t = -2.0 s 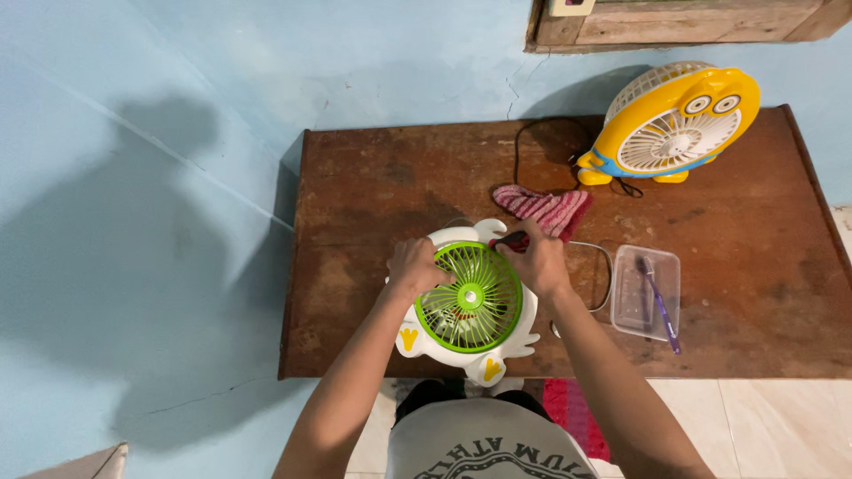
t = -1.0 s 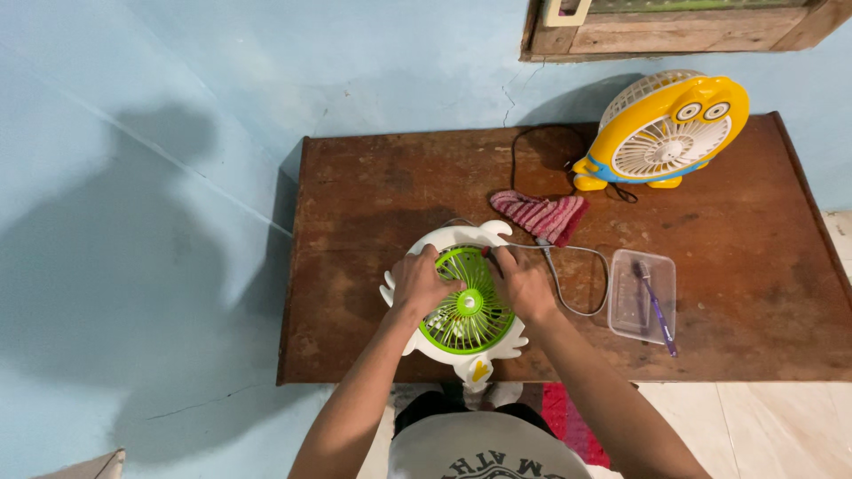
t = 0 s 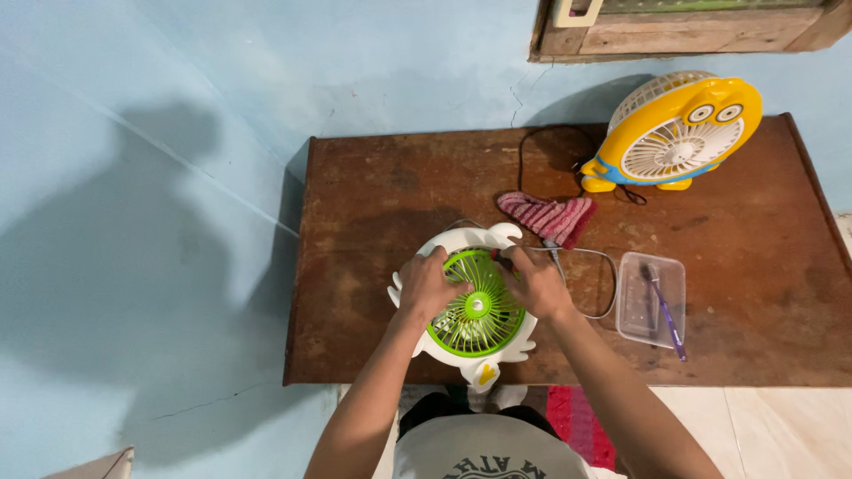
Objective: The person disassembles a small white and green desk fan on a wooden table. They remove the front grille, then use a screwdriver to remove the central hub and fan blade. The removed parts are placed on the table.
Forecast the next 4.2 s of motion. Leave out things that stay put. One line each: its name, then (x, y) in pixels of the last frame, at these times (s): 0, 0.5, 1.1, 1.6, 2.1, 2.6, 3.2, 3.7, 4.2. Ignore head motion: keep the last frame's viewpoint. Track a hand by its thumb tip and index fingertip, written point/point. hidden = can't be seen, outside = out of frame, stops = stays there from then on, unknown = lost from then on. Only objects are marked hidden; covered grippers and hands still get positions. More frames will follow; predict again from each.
white duck-shaped desk fan: (469, 305) (461, 304) (468, 303) (472, 301) (473, 299) (465, 297) (462, 301) (491, 264) (491, 264)
green round fan grille: (474, 303) (461, 301) (473, 300) (474, 298) (477, 295) (463, 288) (517, 282) (642, 268) (738, 255)
red and black screwdriver: (503, 258) (548, 242) (465, 255) (427, 262) (437, 279) (429, 265) (597, 281) (740, 326) (802, 306)
left hand: (471, 289)/(445, 267) (450, 285)/(428, 266) (459, 280)/(438, 265) (418, 277)/(426, 253) (423, 285)/(416, 251) (413, 286)/(405, 253) (417, 273)/(408, 247) (595, 277)/(595, 244) (697, 258)/(694, 242)
right hand: (499, 269)/(504, 252) (548, 234)/(572, 223) (467, 280)/(460, 245) (418, 304)/(433, 252) (426, 305)/(430, 282) (430, 275)/(437, 261) (568, 289)/(578, 285) (742, 297)/(735, 297) (782, 294)/(776, 290)

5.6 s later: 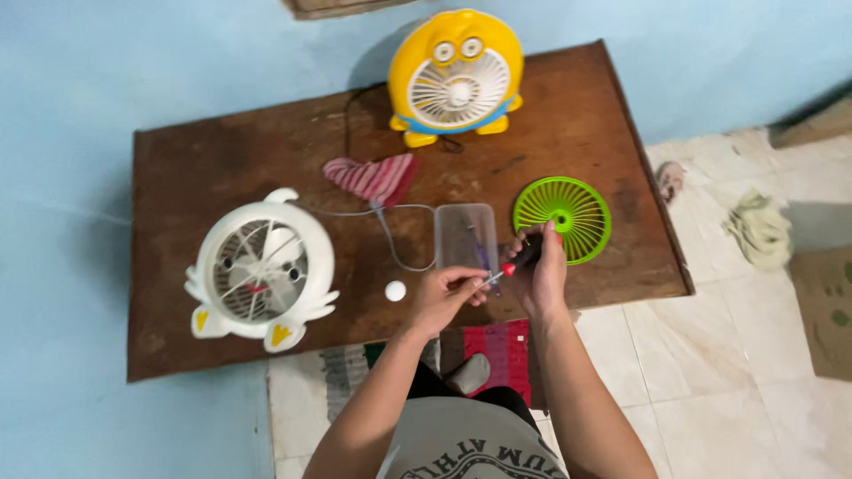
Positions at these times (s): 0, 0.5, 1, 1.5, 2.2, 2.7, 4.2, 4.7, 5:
white duck-shaped desk fan: (262, 270) (262, 270) (237, 299) (260, 289) (262, 293) (267, 297) (183, 320) stops
red and black screwdriver: (516, 262) (363, 297) (344, 285) (352, 271) (295, 286) (278, 296) (256, 287) stops
left hand: (479, 282)/(486, 274) (306, 291)/(318, 281) (207, 308)/(211, 296) (246, 302)/(247, 281) (258, 299)/(267, 286) (276, 295)/(280, 292) (249, 313)/(245, 285) (244, 310)/(247, 291) (230, 311)/(232, 291)
right hand: (552, 221)/(534, 229) (400, 290)/(395, 290) (373, 281)/(365, 287) (384, 261)/(366, 273) (291, 285)/(312, 276) (266, 297)/(291, 286) (265, 303)/(278, 280) (270, 305)/(279, 290) (276, 298)/(281, 283)

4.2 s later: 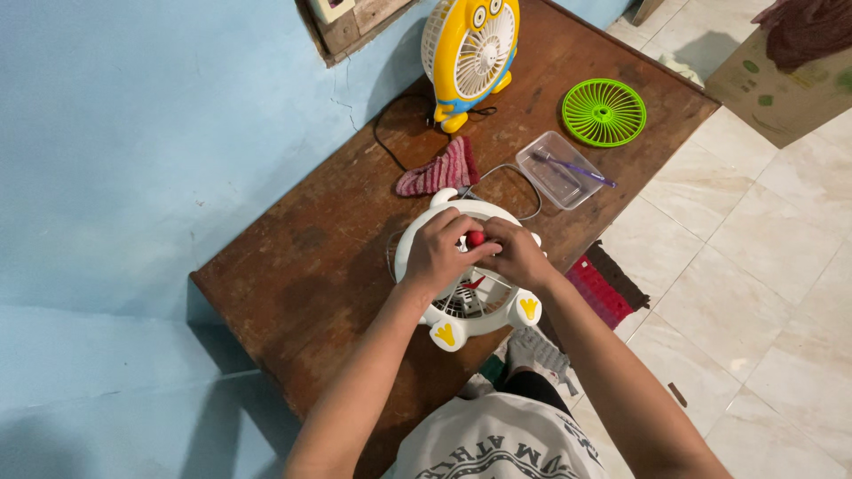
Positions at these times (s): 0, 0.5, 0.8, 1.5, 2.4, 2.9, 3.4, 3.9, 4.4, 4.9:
right hand: (475, 263)/(474, 238) (477, 266)/(474, 251) (472, 263)/(468, 248) (476, 265)/(469, 252) (474, 265)/(463, 253) (471, 266)/(466, 250) (466, 268)/(466, 253) (472, 266)/(467, 246) stops

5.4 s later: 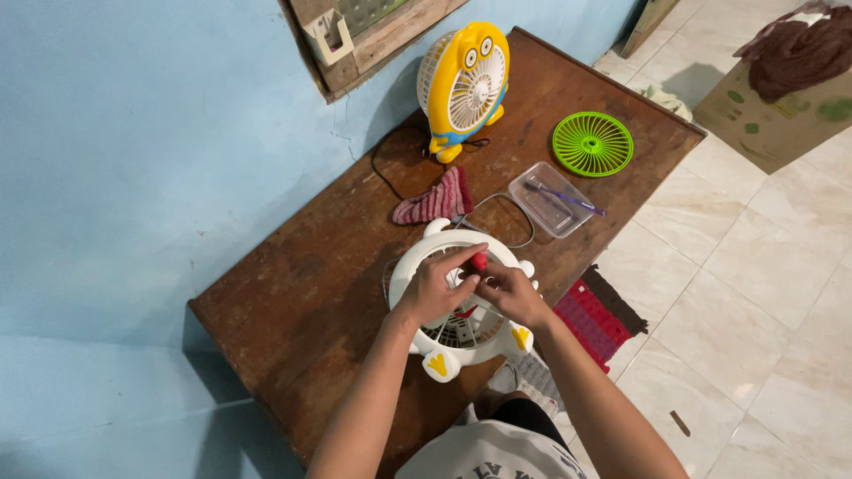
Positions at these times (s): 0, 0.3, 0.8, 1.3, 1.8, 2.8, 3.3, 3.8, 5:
red and black screwdriver: (477, 266) (477, 266) (474, 267) (472, 264) (467, 268) (431, 266) (440, 267) (428, 268) (426, 272)
left hand: (478, 279)/(484, 246) (479, 282)/(484, 250) (473, 282)/(483, 249) (475, 281)/(478, 247) (475, 282)/(472, 247) (432, 270)/(420, 241) (446, 273)/(438, 244) (435, 274)/(424, 244) (431, 280)/(420, 252)
right hand: (476, 287)/(468, 268) (474, 290)/(468, 270) (471, 290)/(462, 271) (473, 288)/(465, 268) (479, 297)/(470, 267) (473, 295)/(469, 285) stops

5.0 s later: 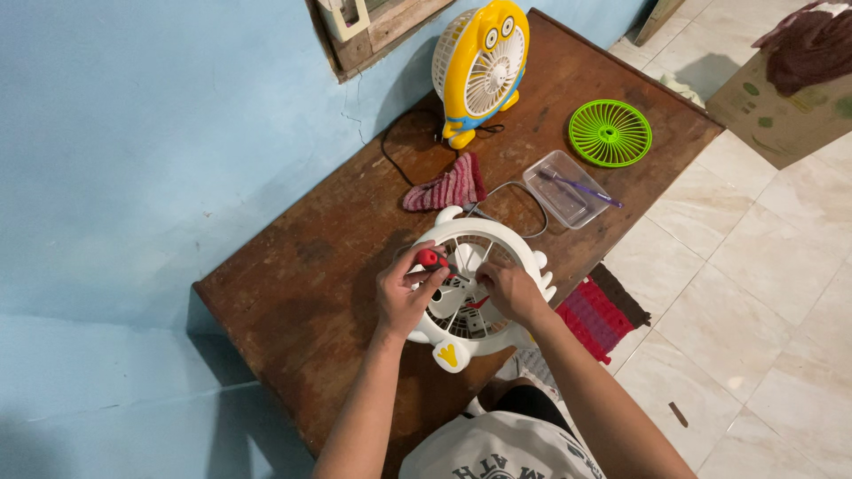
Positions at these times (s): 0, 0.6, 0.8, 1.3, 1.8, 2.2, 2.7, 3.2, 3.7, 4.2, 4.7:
red and black screwdriver: (439, 262) (446, 261) (445, 261) (443, 260) (441, 260) (444, 262) (436, 262) (444, 265) (449, 263) (456, 269) (467, 264)
left hand: (445, 270)/(434, 241) (451, 269)/(440, 241) (450, 269)/(439, 241) (448, 268)/(437, 240) (447, 268)/(436, 239) (451, 268)/(439, 239) (445, 268)/(433, 241) (454, 272)/(444, 245) (460, 273)/(452, 244) (469, 280)/(459, 252) (480, 275)/(467, 245)
right hand: (483, 282)/(479, 276) (481, 284)/(481, 276) (482, 285)/(482, 277) (483, 285)/(478, 276) (482, 282)/(480, 275) (478, 285)/(478, 278) (483, 280)/(475, 267) (470, 287)/(459, 269) (473, 281)/(465, 273) (473, 286)/(466, 272) (470, 284)/(460, 264)

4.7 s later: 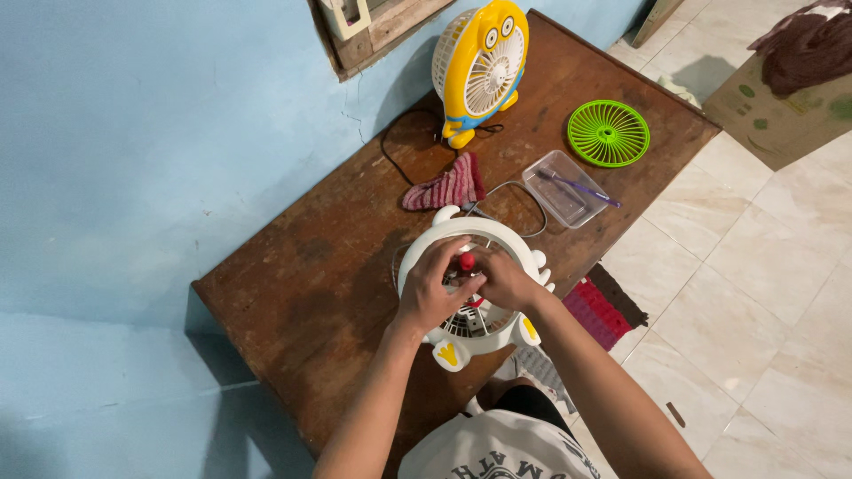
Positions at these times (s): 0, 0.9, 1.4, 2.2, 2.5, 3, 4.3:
red and black screwdriver: (466, 265) (473, 273) (455, 271) (465, 270) (448, 271) (467, 275) (464, 272)
left hand: (479, 275)/(466, 246) (469, 278)/(474, 264) (472, 274)/(454, 258) (460, 274)/(471, 255) (463, 266)/(451, 253) (481, 278)/(473, 258) (476, 274)/(475, 256)

